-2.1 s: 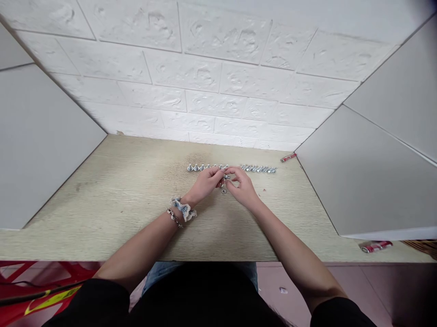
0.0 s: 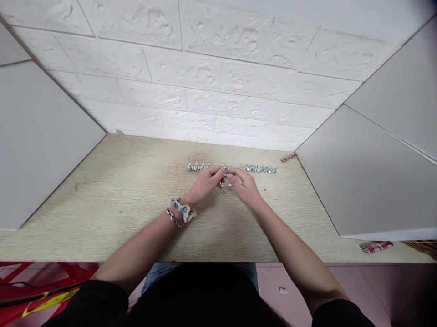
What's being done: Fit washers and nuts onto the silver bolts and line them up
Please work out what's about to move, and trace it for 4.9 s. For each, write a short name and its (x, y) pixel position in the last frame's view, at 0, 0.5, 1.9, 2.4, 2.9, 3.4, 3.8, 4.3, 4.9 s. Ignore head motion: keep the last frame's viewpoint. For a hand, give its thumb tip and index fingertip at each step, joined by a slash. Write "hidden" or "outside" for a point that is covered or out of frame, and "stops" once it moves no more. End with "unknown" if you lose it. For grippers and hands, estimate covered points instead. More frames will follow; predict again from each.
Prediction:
right hand: (227, 176)/(224, 175) (228, 179)/(226, 170) (227, 178)/(227, 173) (226, 177)/(226, 180) (231, 172)/(228, 188) (230, 172)/(230, 187) (225, 178)/(226, 172) (231, 172)/(229, 185) (227, 176)/(228, 168)

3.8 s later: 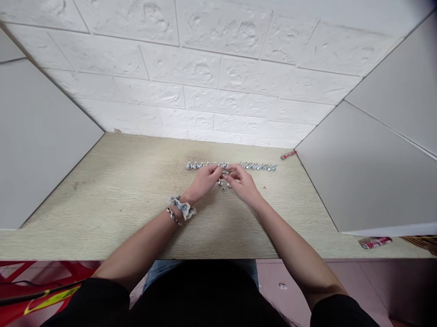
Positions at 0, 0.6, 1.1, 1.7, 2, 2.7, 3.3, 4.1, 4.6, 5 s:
right hand: (224, 176)/(226, 170) (231, 170)/(228, 183) (226, 174)/(227, 166) (229, 172)/(227, 181) (231, 169)/(228, 181) (226, 175)/(228, 174) (230, 170)/(225, 178) (227, 173)/(228, 173) (227, 177)/(227, 176) (227, 178)/(224, 177)

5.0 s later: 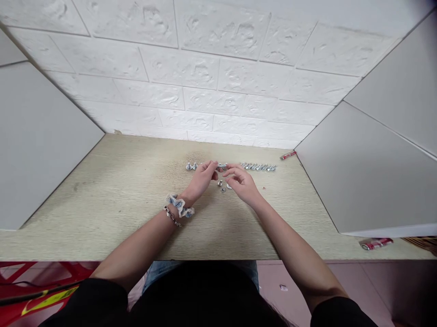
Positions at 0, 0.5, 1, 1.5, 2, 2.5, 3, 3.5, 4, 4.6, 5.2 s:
right hand: (226, 179)/(223, 178) (225, 155)/(222, 176) (222, 165)/(222, 170) (223, 171)/(221, 166) (229, 172)/(228, 168) (231, 161)/(229, 179) (223, 166)/(224, 171) (224, 181)/(224, 179) (226, 191)/(224, 192) (227, 194)/(223, 192) (229, 193)/(225, 193)

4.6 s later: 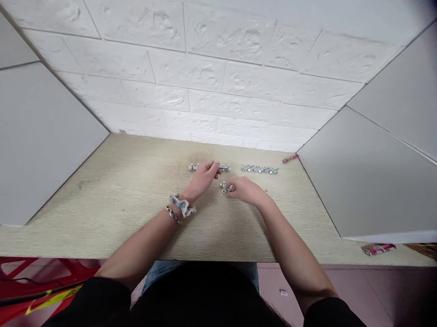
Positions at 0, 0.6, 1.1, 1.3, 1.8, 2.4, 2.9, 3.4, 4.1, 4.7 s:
silver bolt: (223, 169) (223, 169) (223, 169) (223, 169) (223, 169) (223, 171) (225, 170) (227, 171) (215, 160) (214, 160)
left hand: (220, 163)/(220, 174) (220, 164)/(220, 175) (220, 164)/(220, 175) (220, 165)/(220, 176) (221, 164)/(220, 175) (222, 166)/(221, 177) (228, 166)/(223, 165) (230, 170)/(233, 171) (213, 157)/(217, 162) (216, 158)/(217, 164)

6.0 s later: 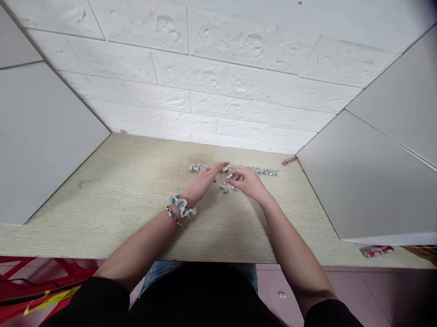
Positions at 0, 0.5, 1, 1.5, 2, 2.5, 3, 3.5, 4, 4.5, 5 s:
left hand: (224, 164)/(231, 165) (218, 163)/(226, 168) (219, 164)/(226, 169) (229, 176)/(231, 177) (226, 174)/(228, 177) (225, 173)/(227, 177) (225, 173)/(226, 179) (225, 173)/(227, 178) (220, 167)/(224, 168) stops
right hand: (226, 181)/(226, 179) (224, 185)/(225, 186) (225, 184)/(223, 185) (226, 182)/(224, 184) (226, 184)/(225, 186) (225, 184)/(225, 186) (225, 184)/(226, 187) (224, 186)/(223, 184) (239, 173)/(230, 167) (233, 173)/(229, 169) (235, 173)/(231, 176)

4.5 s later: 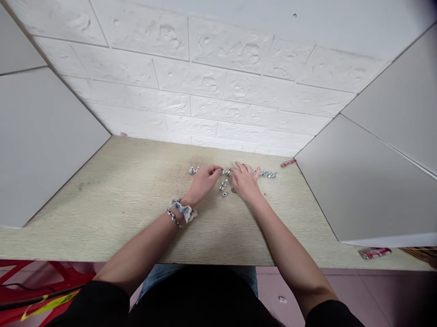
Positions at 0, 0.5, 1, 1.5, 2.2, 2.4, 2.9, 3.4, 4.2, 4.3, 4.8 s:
left hand: (221, 170)/(224, 172) (222, 171)/(225, 173) (224, 170)/(226, 166) (229, 174)/(230, 166) (229, 175)/(230, 170) stops

